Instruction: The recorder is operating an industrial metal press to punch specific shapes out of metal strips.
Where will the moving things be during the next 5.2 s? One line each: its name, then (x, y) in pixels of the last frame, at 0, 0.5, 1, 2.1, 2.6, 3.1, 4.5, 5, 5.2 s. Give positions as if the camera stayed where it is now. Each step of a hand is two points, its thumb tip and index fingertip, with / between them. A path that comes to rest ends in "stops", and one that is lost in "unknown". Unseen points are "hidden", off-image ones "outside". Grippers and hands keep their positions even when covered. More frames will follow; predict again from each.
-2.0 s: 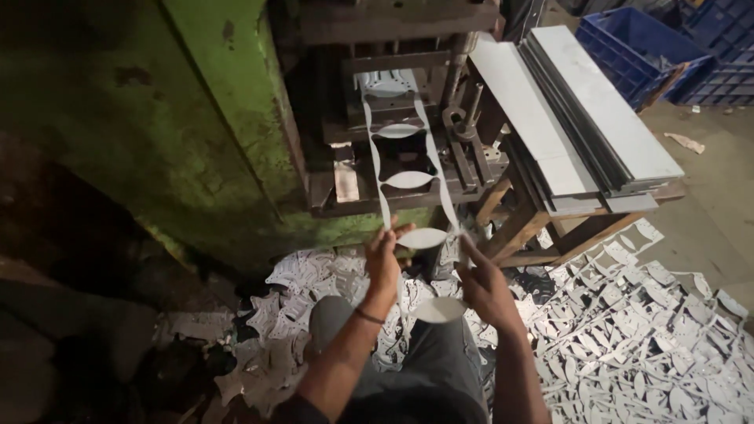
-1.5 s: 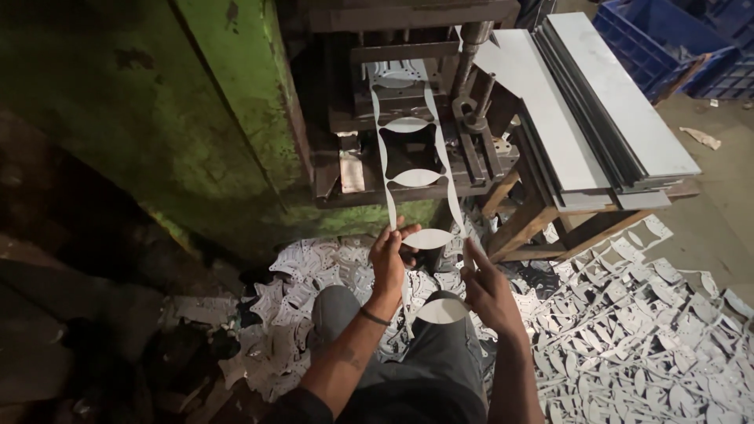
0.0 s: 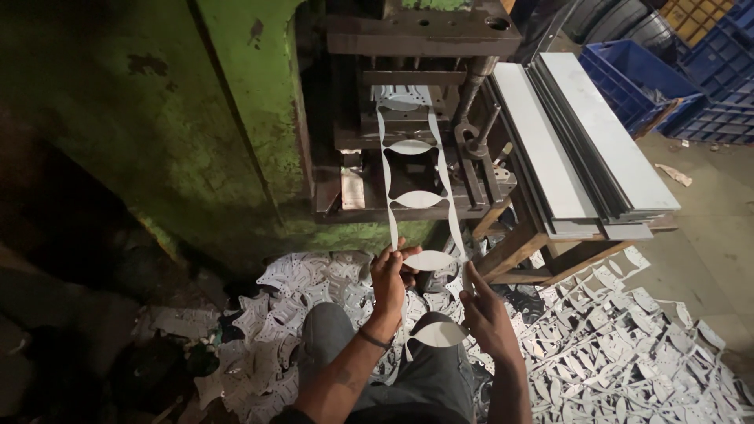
punched metal strip with oval crosspieces: (418, 199) (418, 198) (418, 197) (525, 301) hidden hidden hidden hidden hidden
left hand: (396, 251)/(403, 239) (396, 249)/(403, 238) (399, 249)/(396, 229) (391, 333)/(398, 336) (376, 330)/(381, 327) (378, 323)/(382, 317) (366, 335)/(372, 331) (367, 332)/(373, 328) (362, 326)/(371, 327)
right hand: (462, 295)/(470, 263) (462, 294)/(469, 262) (468, 277)/(473, 244) (637, 409)/(642, 398) unknown

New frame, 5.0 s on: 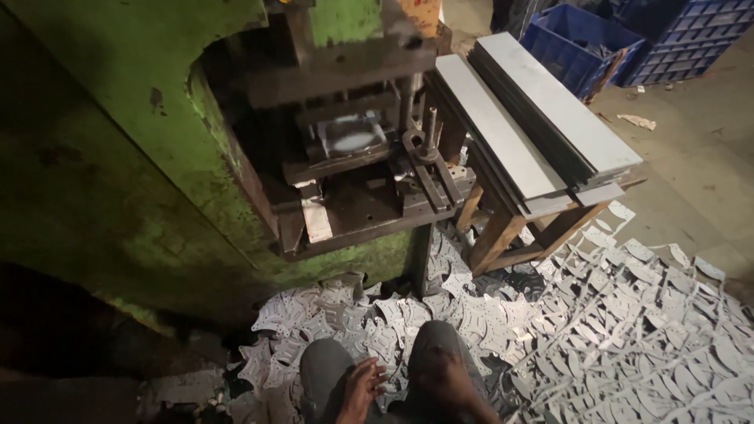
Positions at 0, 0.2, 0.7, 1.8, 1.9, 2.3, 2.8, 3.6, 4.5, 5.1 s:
punched metal strip with oval crosspieces: (351, 134) (351, 134) (351, 134) (351, 134) (340, 178) (350, 178) (353, 167) (351, 214) (372, 214) (359, 217)
left hand: (371, 364)/(376, 357) (365, 358)/(375, 357) (374, 364)/(379, 359) (337, 234)/(367, 243) (340, 204)/(366, 218) (353, 200)/(364, 220) (349, 182)/(356, 202) (356, 239)/(366, 261) (366, 246)/(375, 268) (362, 249)/(371, 270)
right hand: (426, 372)/(424, 356) (483, 309)/(478, 309) (449, 314)/(448, 289) (430, 359)/(446, 332) (431, 359)/(447, 332) (441, 332)/(445, 318) (398, 182)/(411, 166) (421, 243)/(421, 215) (431, 242)/(429, 218) (412, 211)/(413, 187)

